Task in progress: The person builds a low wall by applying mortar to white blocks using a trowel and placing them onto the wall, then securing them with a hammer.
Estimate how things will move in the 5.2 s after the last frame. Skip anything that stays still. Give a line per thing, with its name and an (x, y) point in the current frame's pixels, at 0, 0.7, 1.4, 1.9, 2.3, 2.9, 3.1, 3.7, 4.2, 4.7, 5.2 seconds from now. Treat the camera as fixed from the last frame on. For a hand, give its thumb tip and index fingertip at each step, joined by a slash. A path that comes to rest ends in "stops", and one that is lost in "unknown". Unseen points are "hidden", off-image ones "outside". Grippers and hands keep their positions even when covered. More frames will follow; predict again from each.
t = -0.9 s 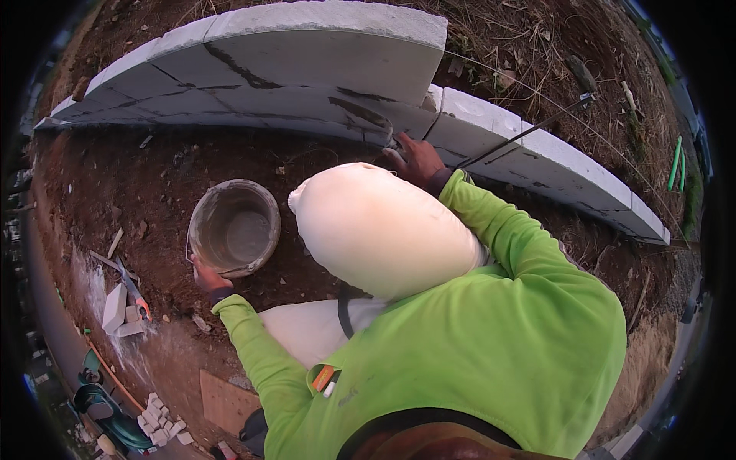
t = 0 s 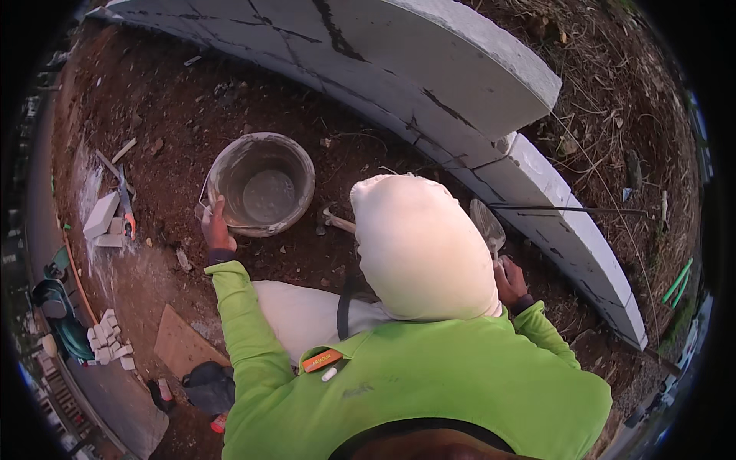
mortar bucket: (261, 185) (246, 221) (302, 390) (281, 452) outside outside outside outside outside outside outside
pointed metal trowel: (489, 230) (379, 197) (335, 221) (438, 268) (585, 350) (664, 345) (668, 374) (656, 389) (634, 399) (654, 365) (661, 375)
wooden-handled claw hammer: (339, 222) (339, 222) (380, 264) (449, 335) (567, 400) (640, 380) (630, 402) (623, 411) (613, 417) (632, 394) (642, 398)
left hand: (220, 201)/(220, 195) (252, 252)/(254, 251) (314, 410)/(323, 402) outside outside outside outside outside outside outside outside
right hand: (492, 260)/(496, 263) (394, 239)/(397, 206) (396, 259)/(381, 222) (507, 390)/(506, 348) (604, 420)/(601, 369) (658, 392)/(657, 355) (646, 411)/(647, 387) (637, 413)/(639, 399) (625, 417)/(627, 408) (645, 393)/(644, 379) (648, 407)/(644, 393)

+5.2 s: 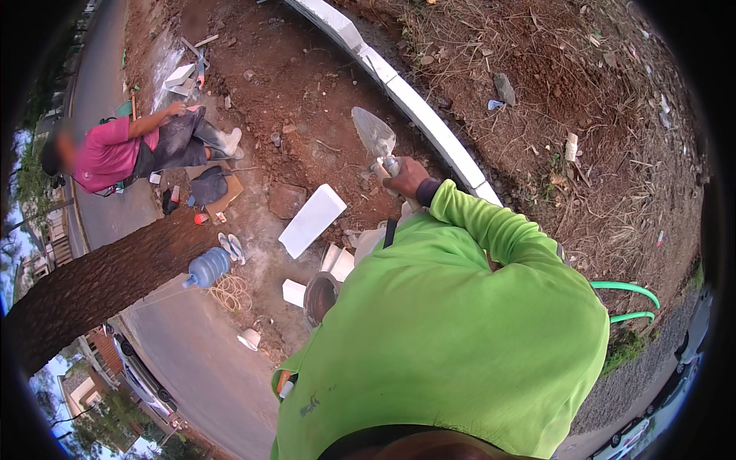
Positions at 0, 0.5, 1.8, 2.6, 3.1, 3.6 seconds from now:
mortar bucket: (322, 299) (329, 295) (341, 303) (338, 217) (356, 170) (352, 169)
pointed metal trowel: (376, 137) (374, 175) (349, 181) (375, 134) (359, 111) (299, 135)
wooden-handled claw hammer: (384, 176) (376, 225) (360, 225) (376, 162) (357, 130) (350, 149)
left hand: (273, 362)/(275, 361) (307, 322)/(308, 321) (335, 306)/(337, 306) (336, 236)/(335, 238) (346, 185)/(346, 183) (332, 176)/(325, 178)
right hand: (384, 182)/(390, 176) (379, 224)/(384, 218) (365, 223)/(370, 218) (377, 161)/(381, 159) (368, 132)/(370, 126) (315, 143)/(318, 143)

